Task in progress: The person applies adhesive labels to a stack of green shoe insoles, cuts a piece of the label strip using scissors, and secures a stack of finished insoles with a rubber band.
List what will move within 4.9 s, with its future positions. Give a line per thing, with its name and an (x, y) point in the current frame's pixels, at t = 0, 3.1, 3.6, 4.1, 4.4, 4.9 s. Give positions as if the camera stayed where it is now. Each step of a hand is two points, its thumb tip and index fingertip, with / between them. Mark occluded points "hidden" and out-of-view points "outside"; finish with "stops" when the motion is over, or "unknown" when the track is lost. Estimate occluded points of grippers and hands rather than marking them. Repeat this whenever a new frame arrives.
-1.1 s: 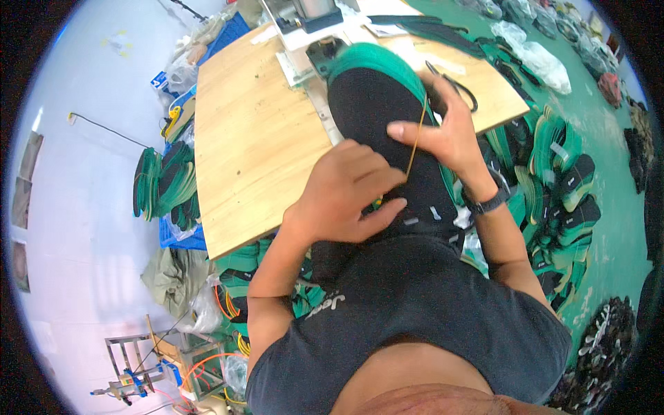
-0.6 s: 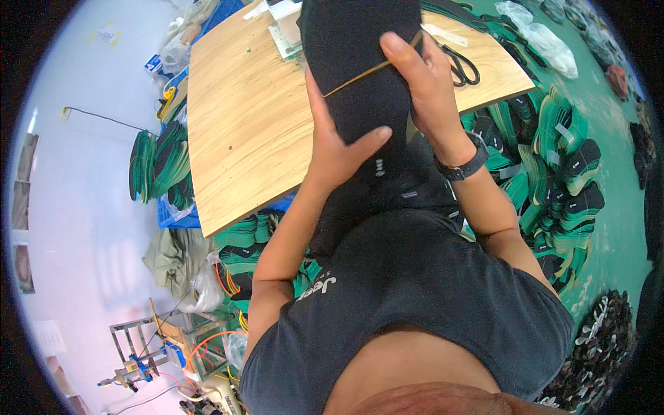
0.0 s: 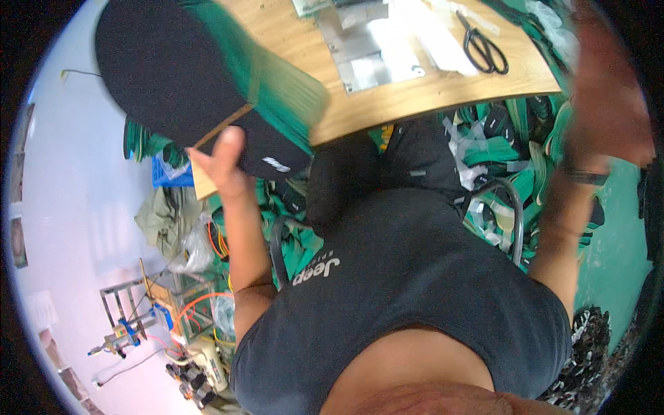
left hand: (229, 135)/(194, 106) (167, 187)/(152, 187) (328, 153)/(331, 64) (305, 139)/(308, 53) (277, 139)/(278, 59) unknown
right hand: (502, 75)/(496, 40) (589, 37)/outside (589, 37)/outside unknown

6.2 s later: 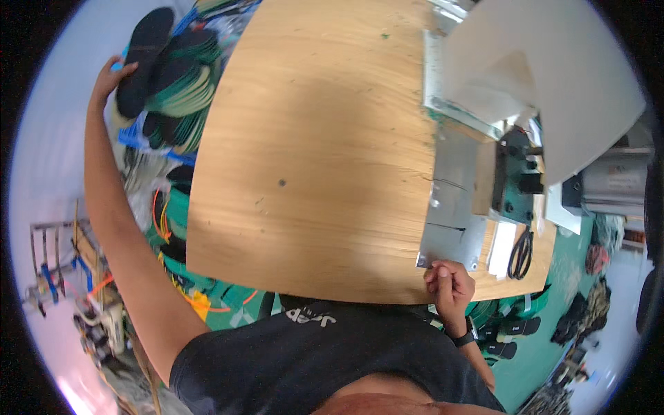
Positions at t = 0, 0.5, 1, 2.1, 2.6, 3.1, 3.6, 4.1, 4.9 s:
stack of black-topped green insoles: (144, 60) (166, 58) (325, 157) (370, 162) (379, 168) (381, 241) (373, 218) (373, 223) (389, 202)
stack of beige-backed green insoles: (138, 60) (151, 51) (309, 183) (310, 247) (281, 89) (290, 87) stops
left hand: (135, 63)/(124, 62) (157, 62)/(129, 44) (317, 195)/(280, 112) (336, 207)/(335, 144) (278, 56)/(276, 26) (383, 275)/(432, 266) (373, 282)/(447, 241) (359, 276)/(439, 240) (354, 253)/(381, 196)
right hand: (441, 268)/(434, 266) (435, 270)/(431, 266) (356, 229)/(378, 184) (377, 221)/(394, 183) (437, 268)/(458, 240) (453, 297)/(453, 266) (435, 297)/(456, 266) (453, 290)/(462, 278) (455, 283)/(493, 246)

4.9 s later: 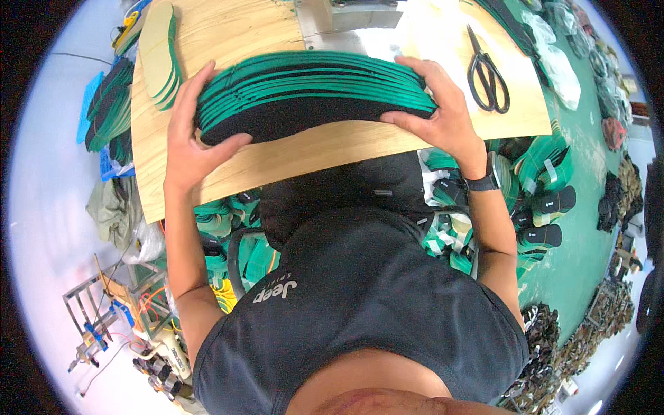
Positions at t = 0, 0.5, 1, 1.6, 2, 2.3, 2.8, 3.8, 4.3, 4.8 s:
stack of black-topped green insoles: (311, 95) (316, 106) (316, 104) (311, 97) (324, 92) (328, 93) (321, 92) (304, 61) stops
left hand: (240, 131)/(215, 66) (242, 129)/(227, 75) (235, 126)/(217, 81) (186, 87)/(203, 65) (221, 117)/(219, 60) (240, 146)/(221, 64) (235, 132)/(217, 67) (226, 100)/(195, 41) (203, 108)/(166, 68) (285, 95)/(298, 99)
right hand: (391, 125)/(401, 56) (381, 125)/(390, 65) (387, 115)/(403, 65) (405, 91)/(422, 54) (396, 119)/(426, 73) (396, 122)/(412, 58) (395, 120)/(413, 69) (382, 65)/(393, 27) (420, 52)/(421, 31) (417, 27)/(419, 23)

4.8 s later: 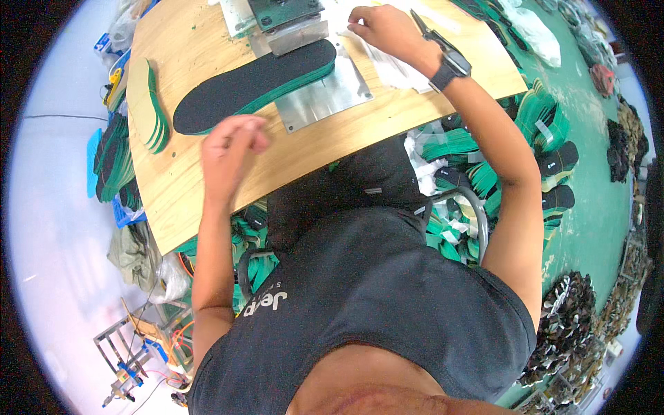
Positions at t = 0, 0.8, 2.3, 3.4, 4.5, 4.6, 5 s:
clear strip of white printed labels: (382, 54) (337, 148) (325, 110) (322, 118) (329, 110) (330, 112) (326, 117)
left hand: (250, 124)/(263, 125) (307, 140)/(312, 138) (265, 97)/(254, 59) (260, 93)/(253, 69) (228, 88)/(227, 85) stops
right hand: (357, 29)/(358, 24) (331, 146)/(325, 144) (319, 67)/(317, 83) (318, 70)/(318, 87) (323, 66)/(328, 85) stops

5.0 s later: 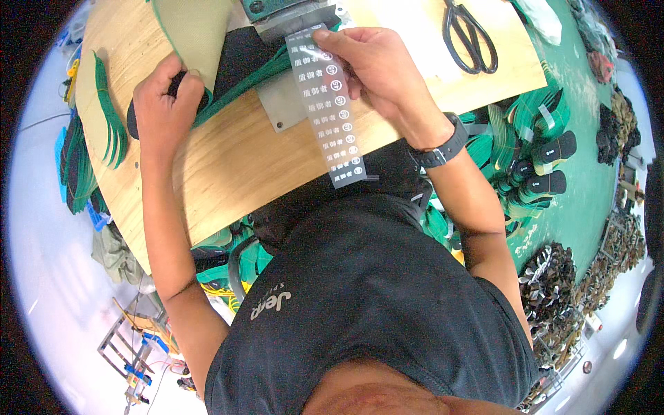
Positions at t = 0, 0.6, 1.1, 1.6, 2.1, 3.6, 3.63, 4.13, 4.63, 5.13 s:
stack of black-topped green insoles: (233, 62) (234, 58) (223, 66) (224, 64) (227, 65) (222, 66) (222, 67) (221, 67) (217, 72) (222, 67)
clear strip of white printed labels: (327, 107) (331, 100) (330, 96) (331, 95) (328, 100) (329, 90) (330, 90) (325, 79) (326, 90) (324, 89)
left hand: (193, 74)/(192, 64) (242, 74)/(220, 29) (171, 65)/(175, 64) (181, 63)/(182, 68) (218, 70)/(205, 55) (175, 64)/(178, 64) (176, 63)/(180, 64) (172, 61)/(178, 64) (172, 62)/(178, 66) (163, 65)/(171, 61)
right hand: (319, 34)/(328, 64) (337, 34)/(340, 63) (345, 34)/(340, 55) (328, 39)/(329, 61) (327, 38)/(329, 67) (324, 45)/(326, 65) (325, 45)/(328, 64) (345, 32)/(332, 45) (325, 38)/(324, 62) (320, 39)/(321, 65)

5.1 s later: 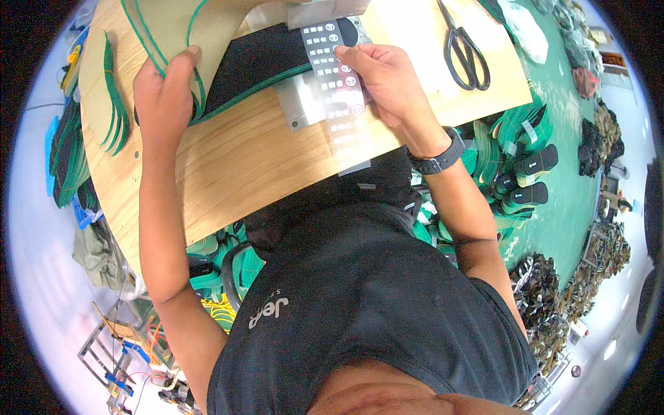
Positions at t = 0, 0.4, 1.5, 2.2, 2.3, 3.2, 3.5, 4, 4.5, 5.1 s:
clear strip of white printed labels: (338, 95) (339, 105) (342, 95) (340, 100) (338, 101) (341, 93) (338, 100) (366, 70) (334, 84) (336, 94)
left hand: (188, 49)/(192, 48) (247, 70)/(232, 47) (188, 47)/(192, 50) (227, 64)/(213, 55) (250, 81)/(229, 41) (250, 81)/(225, 49) (250, 82)/(230, 29) (237, 70)/(215, 63) (189, 52)/(188, 55) (207, 60)/(197, 62)
right hand: (340, 49)/(337, 73) (341, 48)/(338, 74) (346, 51)/(339, 75) (342, 53)/(338, 80) (340, 54)/(338, 80) (340, 57)/(341, 77) (341, 56)/(341, 83) (380, 49)/(370, 60) (340, 56)/(345, 81) (338, 55)/(344, 84)

